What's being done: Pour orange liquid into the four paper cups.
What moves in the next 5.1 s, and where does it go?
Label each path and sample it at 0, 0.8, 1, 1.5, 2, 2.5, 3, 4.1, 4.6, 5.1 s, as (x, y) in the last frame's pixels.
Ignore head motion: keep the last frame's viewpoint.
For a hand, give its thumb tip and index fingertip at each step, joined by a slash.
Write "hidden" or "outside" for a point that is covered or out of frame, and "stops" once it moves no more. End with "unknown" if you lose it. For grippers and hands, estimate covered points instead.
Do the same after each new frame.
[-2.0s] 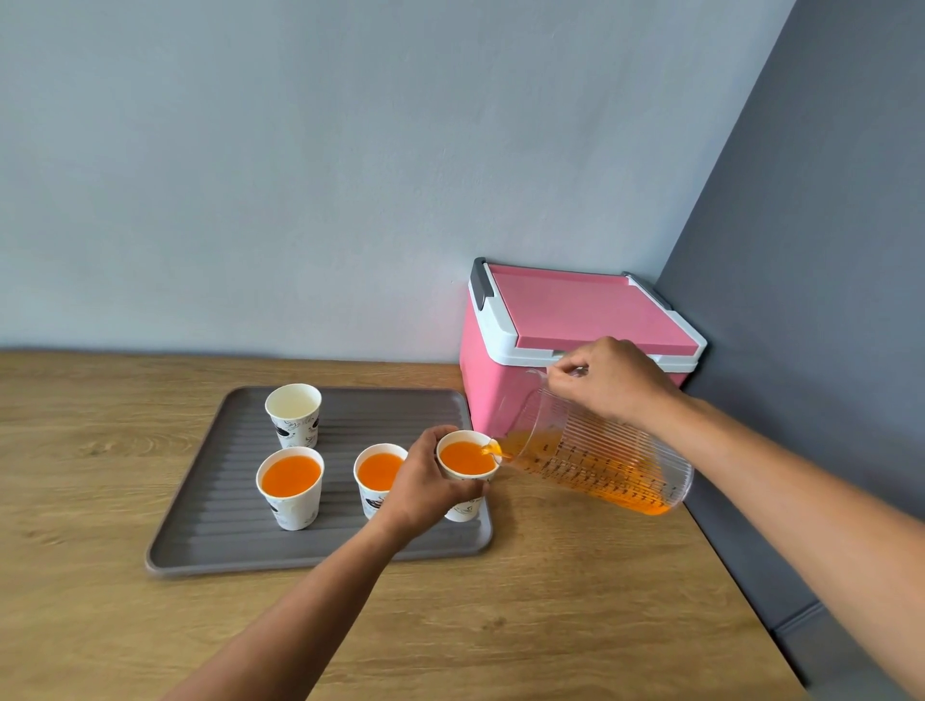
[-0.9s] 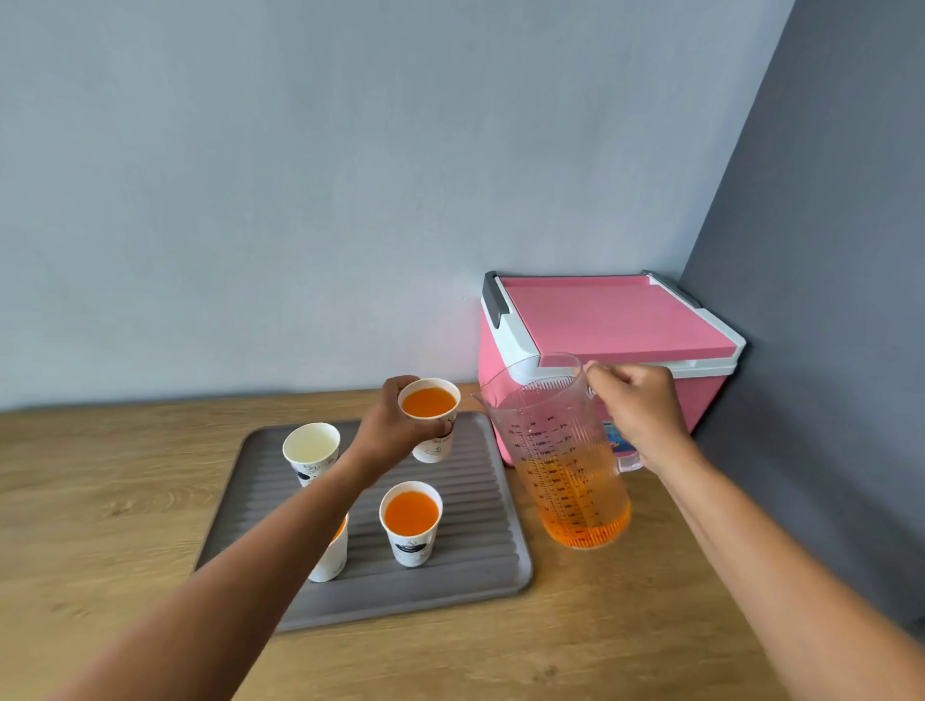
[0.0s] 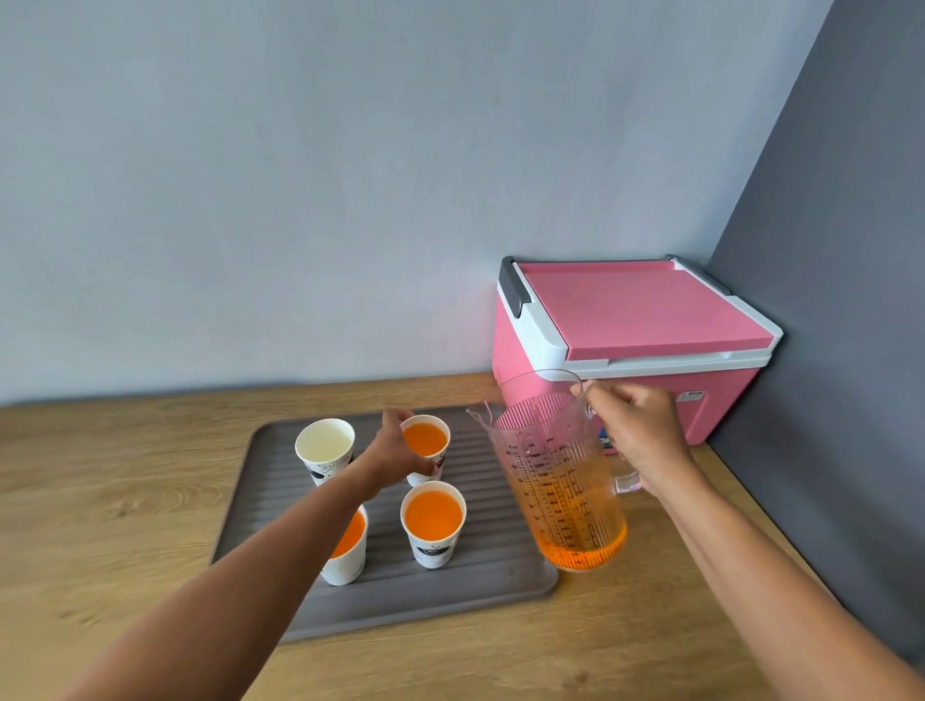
clear measuring pitcher: (556, 471) (514, 459) (511, 457) (510, 411) (534, 460) (541, 472) (540, 469) (550, 458) stops
white paper cup: (327, 449) (331, 452) (329, 445) (350, 421) (372, 491) (378, 518) (381, 522) (397, 519) stops
left hand: (438, 473)/(412, 417) (364, 470)/(314, 421) (355, 457)/(313, 413) (377, 436)/(325, 376) (405, 521)/(360, 456) (415, 552)/(362, 480) (412, 553)/(364, 482) (431, 551)/(378, 478) stops
right hand: (586, 386)/(582, 404) (530, 366)/(550, 402) (522, 362)/(547, 401) (516, 306)/(518, 330) (482, 357)/(497, 387) (464, 389)/(480, 406) (457, 389)/(460, 399) (467, 383)/(469, 392) (463, 384)/(462, 390) (464, 386)/(463, 388)

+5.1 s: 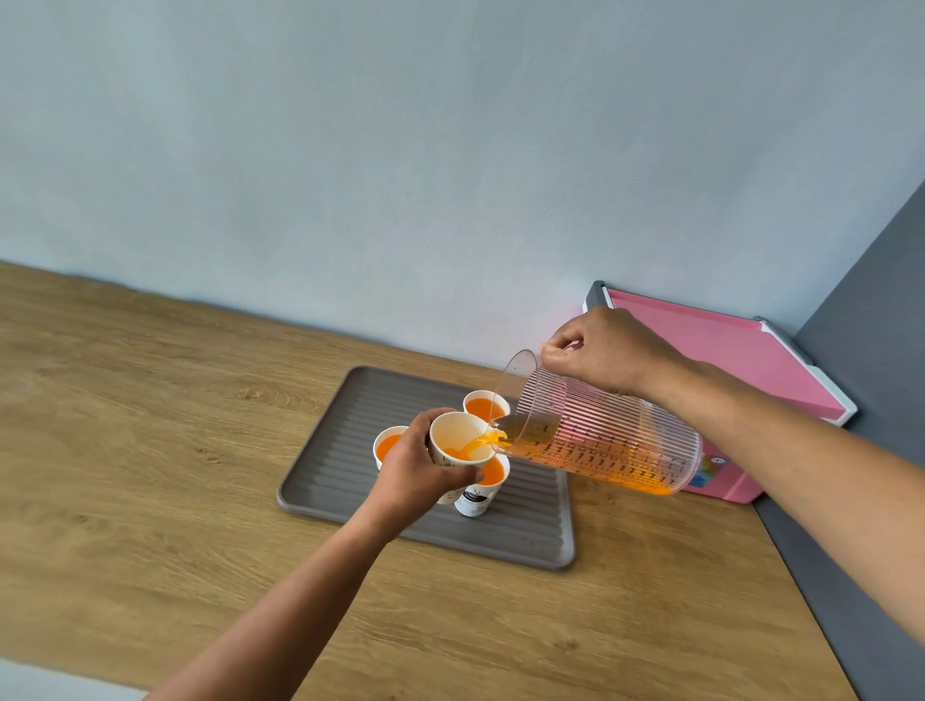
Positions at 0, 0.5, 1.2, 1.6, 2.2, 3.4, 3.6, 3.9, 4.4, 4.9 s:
white paper cup: (460, 451) (461, 452) (463, 455) (463, 454) (465, 457) (465, 465) stops

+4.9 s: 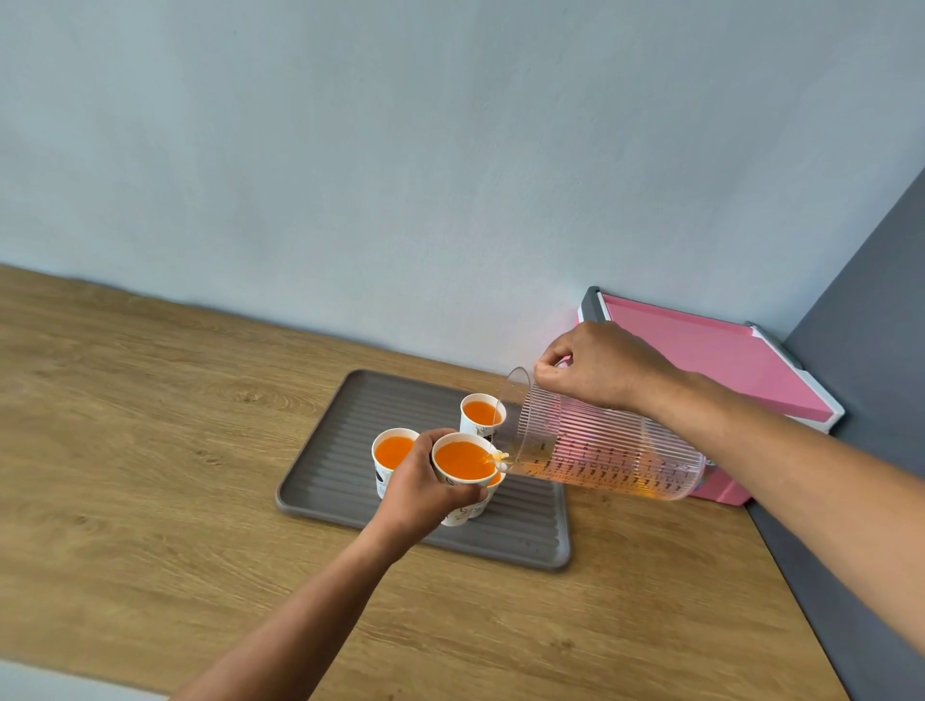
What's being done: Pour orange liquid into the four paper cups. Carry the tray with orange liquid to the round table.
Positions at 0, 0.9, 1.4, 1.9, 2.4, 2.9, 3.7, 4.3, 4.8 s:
clear measuring pitcher: (603, 441) (567, 434) (558, 433) (555, 428) (548, 420) (584, 431) (701, 502) (696, 507) (708, 504)
white paper cup: (464, 473) (453, 414) (423, 376) (415, 403) stops
left hand: (489, 491)/(457, 432) (475, 427)/(448, 379) (444, 384)/(420, 350) (430, 415)/(415, 378) (423, 425)/(418, 368) (568, 418)/(554, 370) (714, 533)/(692, 453) (716, 536)/(682, 453) (633, 485)/(628, 445)
right hand: (535, 365)/(533, 369) (590, 350)/(590, 374) (604, 357)/(608, 382) (599, 358)/(596, 382) (595, 362)/(582, 368) (649, 390)/(633, 398) (794, 504)/(789, 482) (783, 503)/(780, 481) (719, 492)/(710, 464)

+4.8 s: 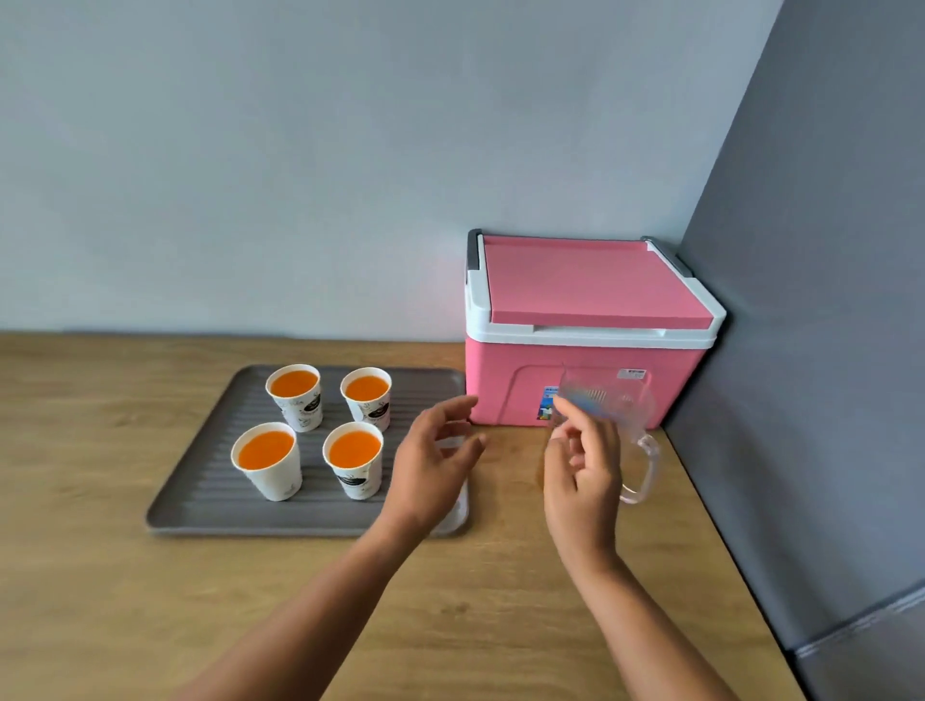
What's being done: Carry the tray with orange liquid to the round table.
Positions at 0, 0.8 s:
left hand: (483, 439)/(474, 397) (270, 505)/(243, 428)
right hand: (563, 429)/(557, 400) (335, 500)/(367, 442)

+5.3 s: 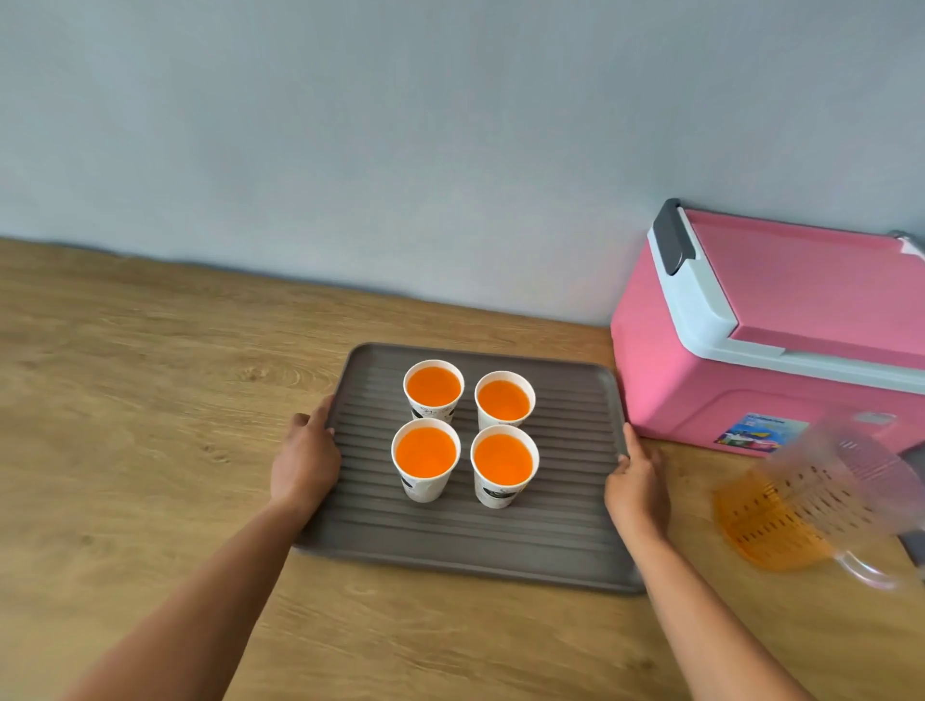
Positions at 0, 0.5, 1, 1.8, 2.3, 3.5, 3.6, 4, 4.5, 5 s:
gray ribbed tray: (473, 461) (454, 535) outside outside hidden hidden hidden hidden hidden hidden
white paper cup: (504, 400) (496, 463) (510, 646) outside hidden hidden hidden hidden hidden hidden
white paper cup: (434, 392) (414, 447) (404, 590) outside hidden hidden hidden hidden hidden hidden
white paper cup: (425, 460) (398, 529) (358, 693) outside hidden hidden hidden hidden hidden hidden
white paper cup: (503, 465) (487, 546) outside outside hidden hidden hidden hidden hidden hidden
left hand: (327, 428)/(330, 393) (293, 480)/(303, 437) (262, 570)/(293, 515) outside outside unknown
right hand: (628, 466)/(629, 427) (643, 546)/(646, 499) outside unknown

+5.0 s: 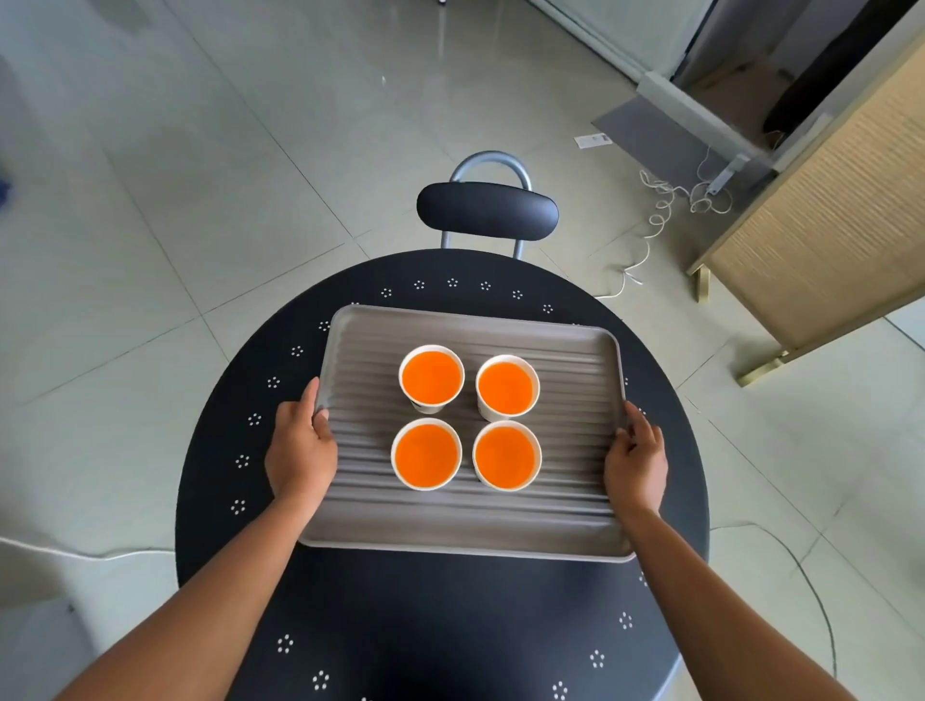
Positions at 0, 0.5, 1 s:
gray ribbed tray: (471, 429) (472, 430) (474, 456)
left hand: (319, 414)/(311, 383) (322, 420)/(312, 383) (337, 506)/(321, 463)
right hand: (628, 434)/(629, 404) (623, 436)/(626, 400) (631, 458)/(654, 418)

